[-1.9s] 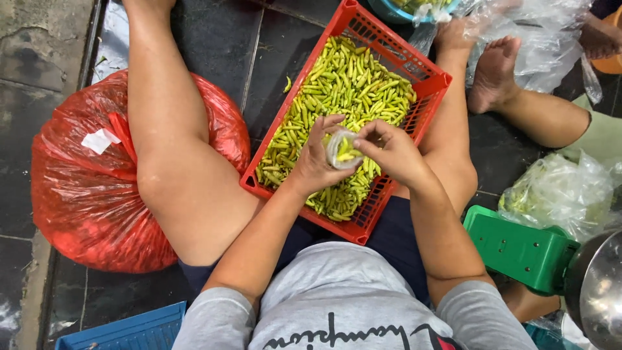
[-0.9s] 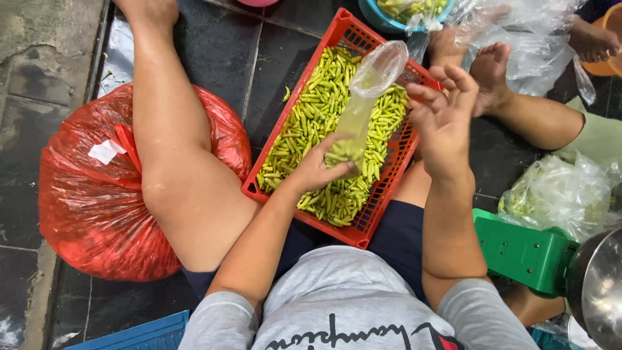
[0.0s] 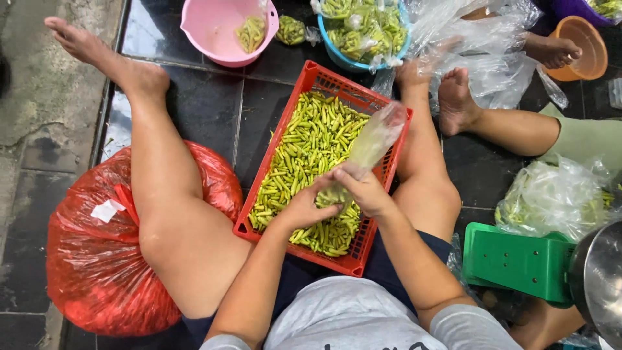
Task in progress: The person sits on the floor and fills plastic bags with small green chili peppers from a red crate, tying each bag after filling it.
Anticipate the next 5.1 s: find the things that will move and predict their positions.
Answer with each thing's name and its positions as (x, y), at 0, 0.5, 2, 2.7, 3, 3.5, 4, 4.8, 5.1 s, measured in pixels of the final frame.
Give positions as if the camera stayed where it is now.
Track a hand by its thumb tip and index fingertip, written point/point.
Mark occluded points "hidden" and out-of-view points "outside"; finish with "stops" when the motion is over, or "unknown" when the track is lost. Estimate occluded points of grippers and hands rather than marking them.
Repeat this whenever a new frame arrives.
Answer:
clear plastic bag of green chilies: (352, 170) (330, 181) (327, 214) (305, 189) (306, 197) (315, 206) (324, 198) (323, 202) (330, 201)
left hand: (340, 210)/(336, 187) (306, 170)/(333, 177) (312, 207)/(291, 161) (300, 180)/(271, 156) (304, 188)/(281, 152) (309, 201)/(312, 169) (313, 192)/(320, 179) (317, 196)/(318, 186) (317, 200)/(314, 182)
right hand: (334, 169)/(325, 171) (319, 186)/(313, 203) (312, 191)/(314, 190) (315, 193)/(302, 186) (316, 198)/(317, 159) (310, 200)/(309, 188) (312, 192)/(319, 186) (323, 196)/(328, 191) (329, 211)/(322, 191)

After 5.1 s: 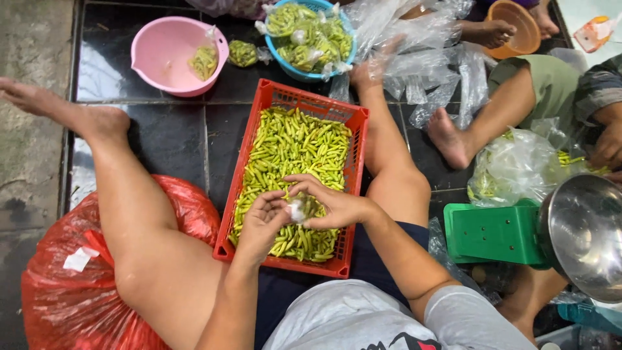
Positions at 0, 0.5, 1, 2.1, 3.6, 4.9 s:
clear plastic bag of green chilies: (302, 208) (306, 224) (315, 201) hidden hidden hidden
empty clear plastic bag: hidden hidden hidden (428, 233) (321, 163) (293, 187)
left hand: (291, 210)/(285, 193) (300, 221)/(297, 200) (276, 201)/(264, 179) (281, 205)/(275, 187) (278, 197)/(268, 181) (292, 205)/(283, 206)
right hand: (301, 219)/(291, 200) (306, 236)/(296, 215) (319, 190)/(312, 187) (418, 266)/(416, 240) (379, 122)/(393, 104) (307, 195)/(300, 185)

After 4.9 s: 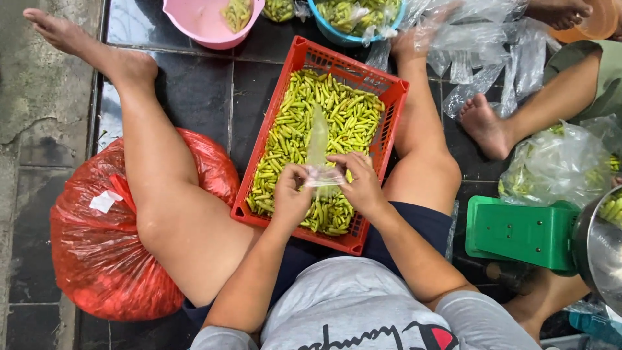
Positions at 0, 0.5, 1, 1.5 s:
empty clear plastic bag: (319, 160) (322, 158) (315, 148) (314, 168)
left hand: (315, 178)/(307, 179) (324, 181)/(324, 180) (320, 182)/(316, 175) (323, 181)/(324, 183)
right hand: (333, 171)/(327, 159) (336, 181)/(333, 168) (329, 176)/(326, 167) (332, 172)/(333, 173)

